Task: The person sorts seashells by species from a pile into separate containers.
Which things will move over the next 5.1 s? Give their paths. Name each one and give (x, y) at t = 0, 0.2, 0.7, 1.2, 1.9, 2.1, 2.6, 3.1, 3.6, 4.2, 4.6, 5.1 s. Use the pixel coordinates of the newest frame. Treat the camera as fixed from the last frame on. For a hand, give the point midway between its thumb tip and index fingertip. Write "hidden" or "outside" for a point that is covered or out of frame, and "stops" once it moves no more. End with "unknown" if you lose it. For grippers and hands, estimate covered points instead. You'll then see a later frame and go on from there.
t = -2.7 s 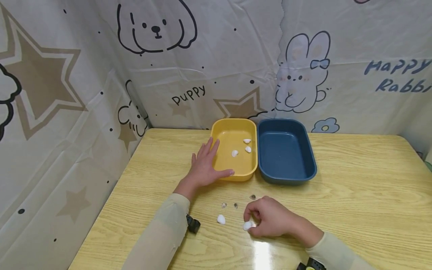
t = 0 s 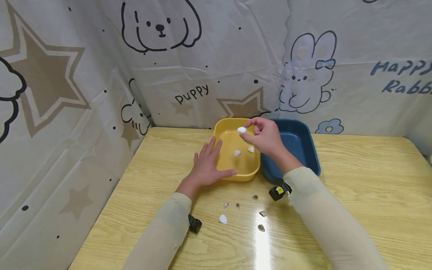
white clam shell: (242, 130) (243, 129) (242, 131) (242, 132) (248, 144) stops
right hand: (242, 131) (243, 130) (242, 133) (242, 133) (244, 132) (241, 136) (237, 161) (234, 188) (225, 210) (222, 217) (222, 218) (223, 220)

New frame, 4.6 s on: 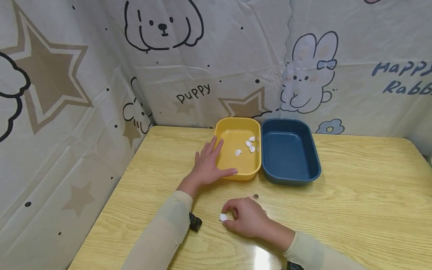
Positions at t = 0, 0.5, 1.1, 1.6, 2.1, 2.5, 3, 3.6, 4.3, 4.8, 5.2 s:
white clam shell: (223, 218) (224, 220) (225, 220) (228, 216) (238, 191) (241, 169) (241, 143) (238, 132) (238, 135) (237, 140) (237, 140)
right hand: (223, 217) (223, 219) (223, 220) (226, 215) (236, 191) (239, 169) (240, 144) (237, 133) (237, 136) (237, 137) (238, 133)

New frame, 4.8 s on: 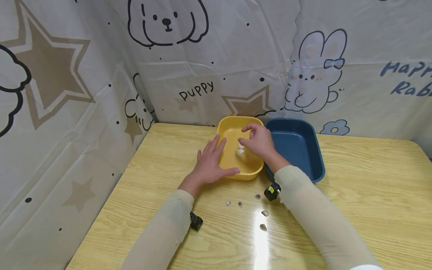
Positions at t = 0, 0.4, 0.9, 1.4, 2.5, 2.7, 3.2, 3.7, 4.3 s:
right hand: (240, 136) (241, 132) (241, 142) (250, 169) (256, 197) (256, 196) (257, 197) (257, 199) (260, 197)

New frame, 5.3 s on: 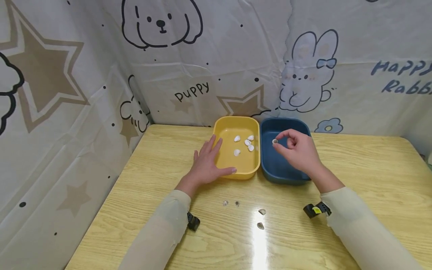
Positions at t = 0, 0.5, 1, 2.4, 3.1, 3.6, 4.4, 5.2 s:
small gray-brown snail shell: (275, 141) (272, 136) (272, 136) (265, 145) stops
brown and cream pointed shell: (262, 211) (262, 211) (262, 211) (262, 211) (262, 211) (262, 211) (263, 210) (265, 194)
right hand: (273, 142) (270, 135) (270, 135) (270, 177) (264, 203) (262, 210) (263, 211) (266, 193)

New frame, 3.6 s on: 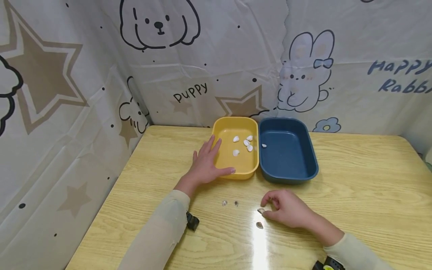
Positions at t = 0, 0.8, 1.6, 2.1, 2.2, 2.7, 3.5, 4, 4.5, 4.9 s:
brown and cream pointed shell: (261, 211) (261, 210) (263, 193) (271, 163) (273, 155) (275, 134) (275, 134) (273, 144) stops
right hand: (261, 209) (261, 210) (264, 192) (271, 165) (272, 158) (274, 136) (275, 135) (274, 135) (272, 136) (263, 147)

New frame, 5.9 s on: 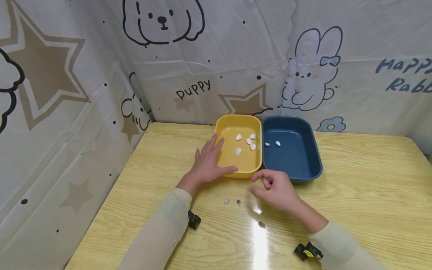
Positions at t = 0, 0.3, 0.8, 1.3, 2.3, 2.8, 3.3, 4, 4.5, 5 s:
tiny gray spiral shell: (238, 202) (238, 202) (238, 202) (238, 202) (238, 206) (239, 204) (244, 198) (261, 165) (272, 145) (275, 138)
right hand: (250, 184) (246, 189) (241, 196) (238, 201) (237, 204) (239, 204) (244, 197) (262, 166) (271, 146) (274, 139)

